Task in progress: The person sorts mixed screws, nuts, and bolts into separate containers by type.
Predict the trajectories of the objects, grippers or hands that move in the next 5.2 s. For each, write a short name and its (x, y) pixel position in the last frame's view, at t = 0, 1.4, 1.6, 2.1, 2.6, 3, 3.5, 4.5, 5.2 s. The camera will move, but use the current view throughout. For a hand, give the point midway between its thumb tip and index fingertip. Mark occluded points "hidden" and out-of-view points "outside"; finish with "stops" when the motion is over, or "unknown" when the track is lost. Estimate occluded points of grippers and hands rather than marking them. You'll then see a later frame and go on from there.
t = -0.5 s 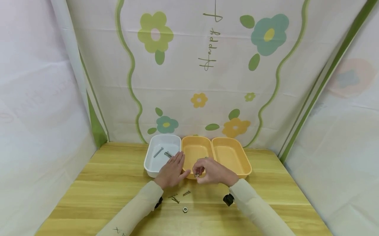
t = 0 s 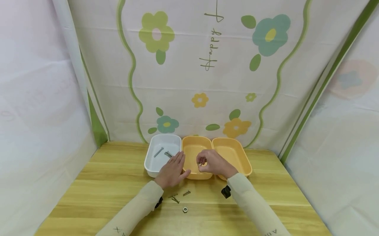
silver hex nut: (185, 210) (185, 210) (185, 210) (185, 210) (185, 210) (185, 210) (187, 209) (203, 172) (205, 158)
right hand: (199, 167) (200, 161) (200, 166) (194, 181) (187, 196) (182, 209) (185, 214) (202, 174) (204, 161)

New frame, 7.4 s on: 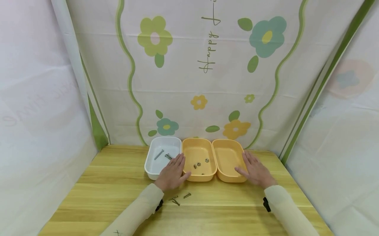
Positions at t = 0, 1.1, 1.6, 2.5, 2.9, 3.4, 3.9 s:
thin brass screw: (175, 201) (175, 201) (175, 201) (175, 201) (176, 199) (176, 197) (183, 189)

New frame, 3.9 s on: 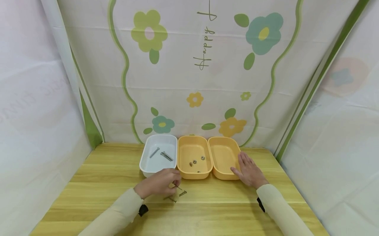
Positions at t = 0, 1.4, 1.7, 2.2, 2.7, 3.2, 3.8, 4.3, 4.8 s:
thin brass screw: (179, 187) (212, 162) (218, 163) (227, 172) hidden hidden hidden hidden hidden
left hand: (176, 190) (209, 164) (216, 164) (217, 157) (203, 163) (181, 181) (167, 197) stops

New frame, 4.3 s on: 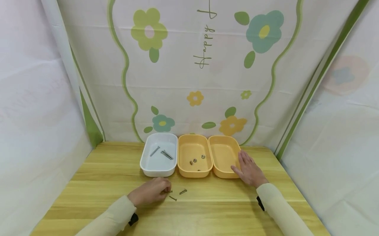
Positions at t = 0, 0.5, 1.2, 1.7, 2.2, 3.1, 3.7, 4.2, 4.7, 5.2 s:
thin brass screw: (169, 193) (170, 192) (180, 182) (193, 176) (208, 169) (218, 161) stops
left hand: (167, 195) (168, 194) (178, 186) (191, 179) (206, 170) (222, 158) (206, 159) (190, 178) (177, 193) (173, 202)

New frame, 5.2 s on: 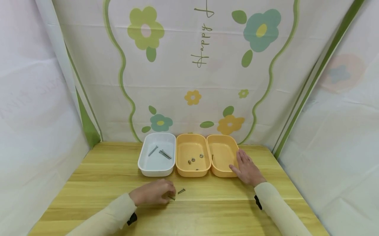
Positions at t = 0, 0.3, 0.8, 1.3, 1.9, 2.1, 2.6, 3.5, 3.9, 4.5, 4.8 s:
thin brass screw: (172, 198) (171, 199) (177, 196) (185, 186) (196, 175) (203, 171) (213, 161) (224, 169) (224, 169) hidden hidden
left hand: (171, 201) (170, 204) (176, 200) (184, 190) (194, 179) (199, 174) (212, 164) (219, 161) (209, 163) (197, 173) (190, 183)

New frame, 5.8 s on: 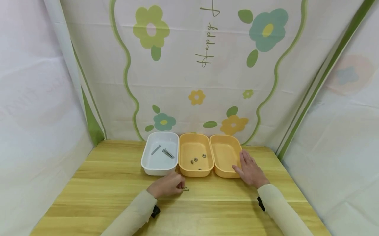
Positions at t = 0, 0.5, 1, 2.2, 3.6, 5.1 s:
thin brass screw: (185, 189) (183, 189) (183, 185) (201, 170) (222, 159) hidden
left hand: (182, 192) (180, 192) (181, 189) (198, 172) (221, 161) (194, 182)

